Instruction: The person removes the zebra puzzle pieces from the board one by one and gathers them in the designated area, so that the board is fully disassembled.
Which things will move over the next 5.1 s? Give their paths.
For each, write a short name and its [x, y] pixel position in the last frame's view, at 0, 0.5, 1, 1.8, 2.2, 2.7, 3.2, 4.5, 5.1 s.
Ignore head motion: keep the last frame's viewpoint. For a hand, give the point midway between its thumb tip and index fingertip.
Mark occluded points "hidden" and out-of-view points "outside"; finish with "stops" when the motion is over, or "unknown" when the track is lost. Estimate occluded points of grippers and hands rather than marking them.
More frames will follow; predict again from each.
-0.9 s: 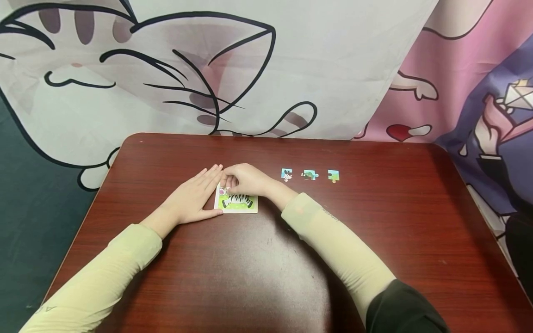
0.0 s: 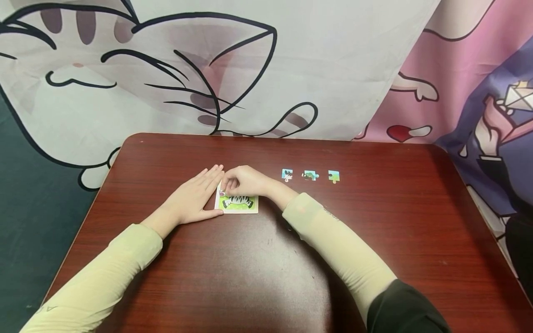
pink zebra muzzle puzzle piece: [225, 192] [225, 192] [225, 191] [232, 182] [254, 179] [275, 183] [285, 191] stops
right hand: [225, 191] [226, 191] [227, 190] [233, 179] [254, 176] [275, 181] [286, 189] [288, 192] [286, 187]

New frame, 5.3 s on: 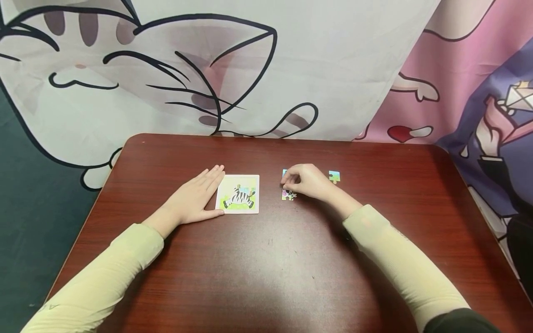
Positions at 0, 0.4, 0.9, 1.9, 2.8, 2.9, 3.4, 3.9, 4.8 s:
right hand: [283, 187] [273, 185] [259, 186] [242, 188] stops

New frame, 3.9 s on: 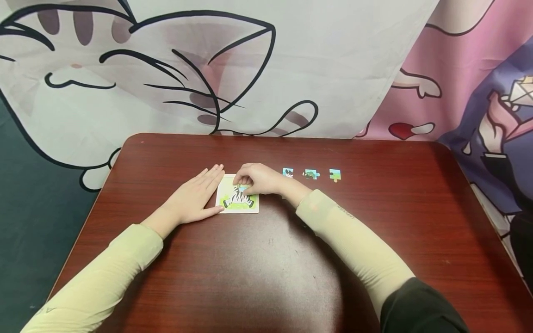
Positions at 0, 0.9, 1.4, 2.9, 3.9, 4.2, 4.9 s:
striped zebra body puzzle piece: [240, 192] [240, 191] [238, 191] [293, 181] [311, 193] stops
right hand: [238, 190] [238, 190] [235, 186] [295, 174] [311, 186] stops

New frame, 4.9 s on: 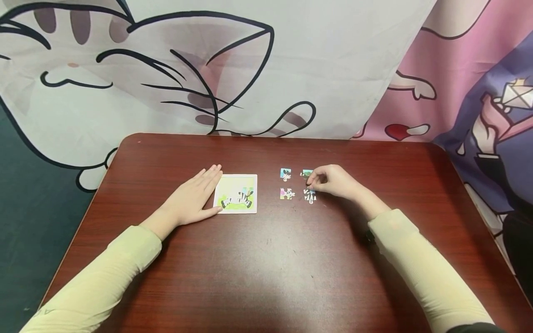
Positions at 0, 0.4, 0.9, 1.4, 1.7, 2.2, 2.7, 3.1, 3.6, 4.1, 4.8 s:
right hand: [310, 187] [313, 186] [302, 185] [280, 185] [268, 185] [256, 188] [249, 189] [246, 192] stops

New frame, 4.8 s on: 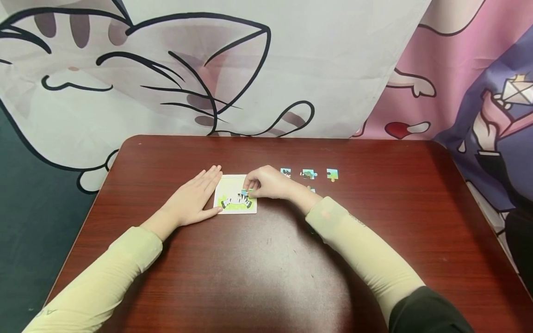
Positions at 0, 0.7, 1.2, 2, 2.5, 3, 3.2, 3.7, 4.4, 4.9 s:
blue-green zebra tail puzzle piece: [247, 193] [249, 186] [267, 182] [297, 183] [314, 185] [325, 191] [328, 193] [331, 196] stops
right hand: [246, 194] [250, 189] [268, 186] [301, 185] [318, 187] [329, 193] [332, 195] stops

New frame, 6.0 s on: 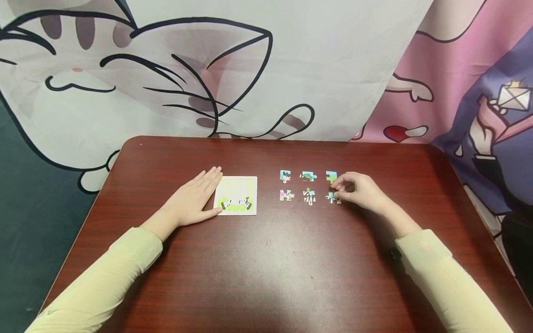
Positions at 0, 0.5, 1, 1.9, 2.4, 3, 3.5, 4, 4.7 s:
right hand: [335, 192] [327, 189] [315, 191] [275, 195] [258, 197] [240, 201] [231, 201] [226, 200] [224, 203]

